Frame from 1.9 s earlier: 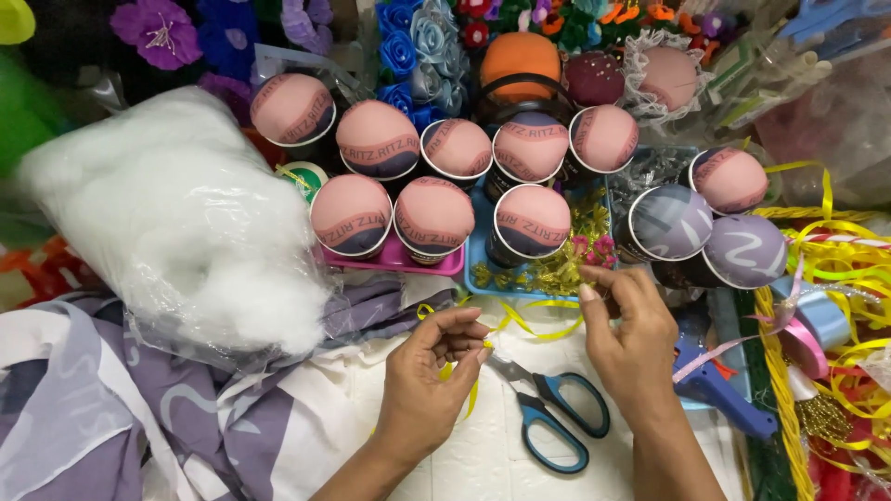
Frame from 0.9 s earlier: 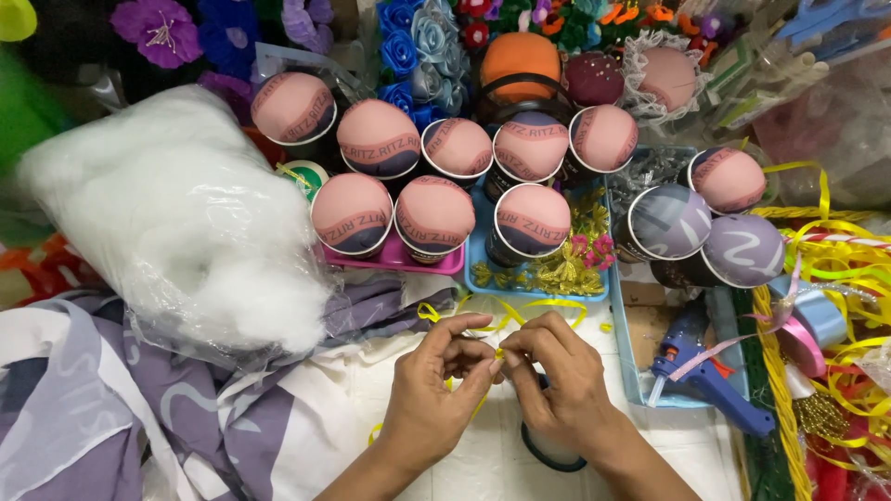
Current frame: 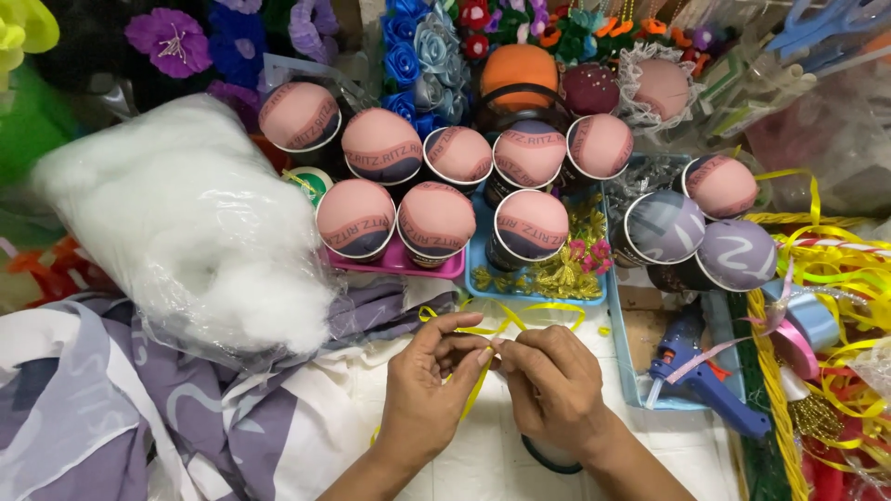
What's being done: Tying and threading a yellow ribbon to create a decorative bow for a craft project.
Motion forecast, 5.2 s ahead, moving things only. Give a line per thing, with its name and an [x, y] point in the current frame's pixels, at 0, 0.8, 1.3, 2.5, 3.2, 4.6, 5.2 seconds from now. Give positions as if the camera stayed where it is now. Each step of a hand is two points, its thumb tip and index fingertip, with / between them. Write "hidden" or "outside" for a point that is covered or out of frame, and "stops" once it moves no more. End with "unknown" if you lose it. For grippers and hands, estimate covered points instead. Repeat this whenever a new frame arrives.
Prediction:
right hand: [504, 354]/[497, 341] [503, 353]/[492, 339] [504, 355]/[495, 355] [509, 357]/[504, 353] [506, 353]/[508, 357] [501, 359]/[493, 361] [506, 355]/[509, 361]

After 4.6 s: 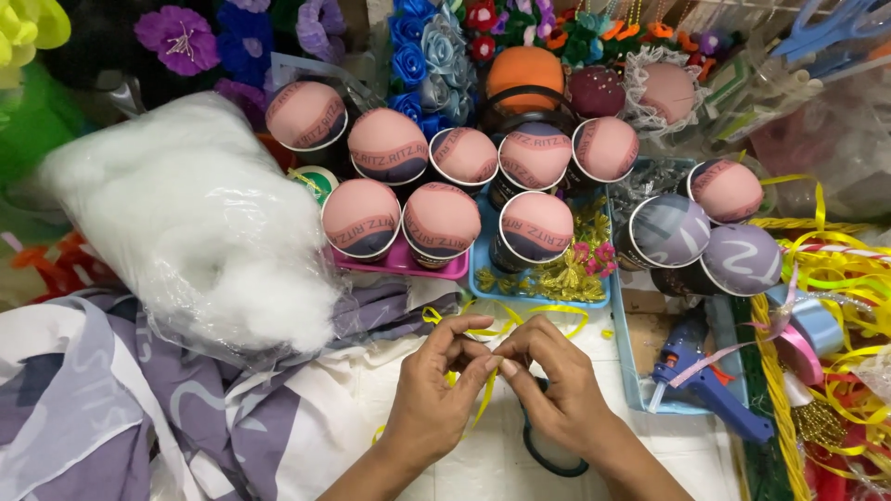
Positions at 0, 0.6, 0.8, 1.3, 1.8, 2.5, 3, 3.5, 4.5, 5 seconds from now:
sewing needle with white thread: hidden [501, 356] hidden hidden hidden [500, 350] [502, 342] [503, 335] [510, 357] [508, 344]
right hand: [505, 360]/[497, 361] [510, 356]/[513, 362] [508, 354]/[511, 360] [507, 355]/[511, 361] [507, 359]/[505, 357] [508, 362]/[511, 357] [508, 358]/[507, 356] [534, 346]/[509, 335] [511, 362]/[533, 285] [511, 364]/[514, 352]

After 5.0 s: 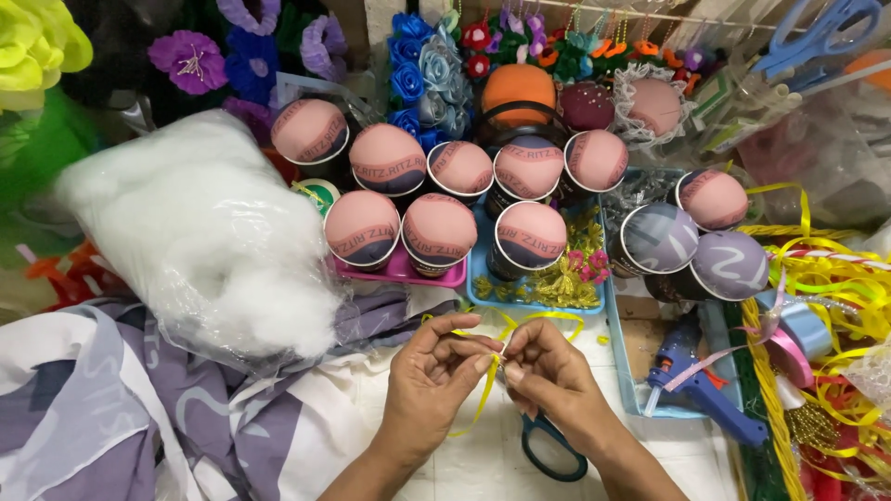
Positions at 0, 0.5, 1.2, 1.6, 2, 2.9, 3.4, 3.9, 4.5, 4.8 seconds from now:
left hand: [488, 361]/[478, 323] [478, 350]/[465, 318] [479, 352]/[481, 344] [481, 353]/[482, 344] [479, 353]/[480, 345] [483, 356]/[486, 348] [482, 354]/[484, 346] [482, 355]/[486, 349] [480, 353]/[469, 342] [480, 353]/[462, 338]
right hand: [508, 367]/[511, 356] [521, 349]/[524, 360] [519, 367]/[497, 342] [516, 368]/[498, 338] [514, 370]/[501, 360] [516, 362]/[506, 369] stops

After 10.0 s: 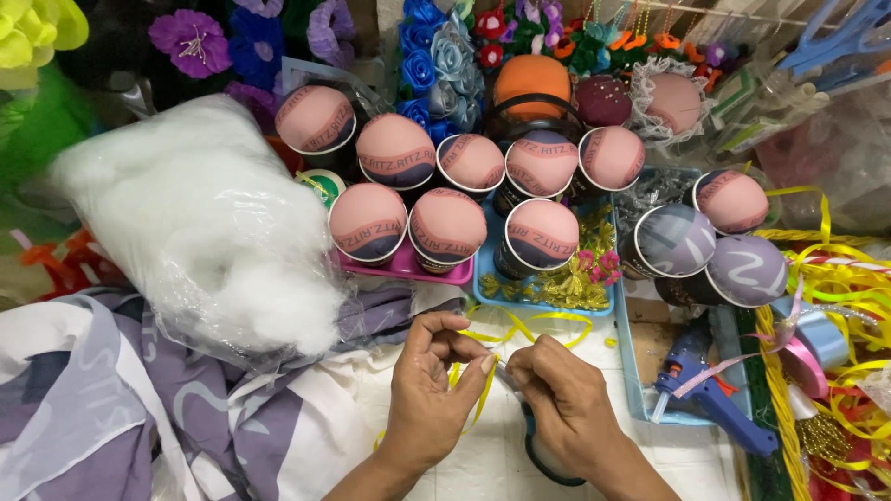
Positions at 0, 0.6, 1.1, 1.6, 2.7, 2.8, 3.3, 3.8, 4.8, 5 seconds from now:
left hand: [488, 359]/[465, 326] [489, 362]/[466, 329] [489, 367]/[471, 336] [495, 372]/[473, 335] [486, 352]/[477, 306] [486, 352]/[476, 304] [486, 353]/[476, 302] [489, 354]/[482, 297] [493, 361]/[490, 304] [491, 361]/[488, 302]
right hand: [521, 369]/[516, 381] [514, 364]/[522, 386] [519, 367]/[525, 390] [516, 369]/[524, 392] [505, 354]/[506, 357] stops

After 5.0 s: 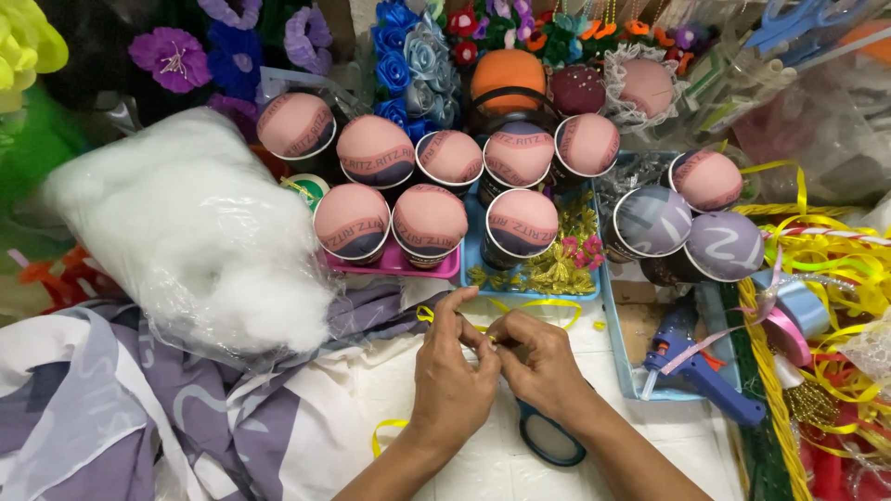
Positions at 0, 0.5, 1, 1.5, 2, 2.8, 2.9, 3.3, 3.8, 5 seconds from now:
thin yellow ribbon: [489, 334] [481, 332] [488, 335] [477, 327] [475, 330] [447, 347] [454, 345] [446, 366] [467, 357] [490, 348]
sewing needle with white thread: [496, 341] [488, 339] [494, 341] [484, 338] [487, 339] [783, 376] hidden hidden hidden [495, 348]
left hand: [481, 350]/[473, 293] [476, 345]/[462, 284] [482, 349]/[469, 288] [472, 345]/[454, 289] [480, 346]/[459, 290] [461, 335]/[444, 286] [455, 329]/[443, 288] [440, 320]/[428, 290] [467, 333]/[451, 302] [488, 354]/[465, 310]
right hand: [495, 344]/[493, 350] [487, 343]/[492, 346] [494, 346]/[493, 350] [492, 346]/[486, 343] [492, 341]/[494, 336] outside unknown

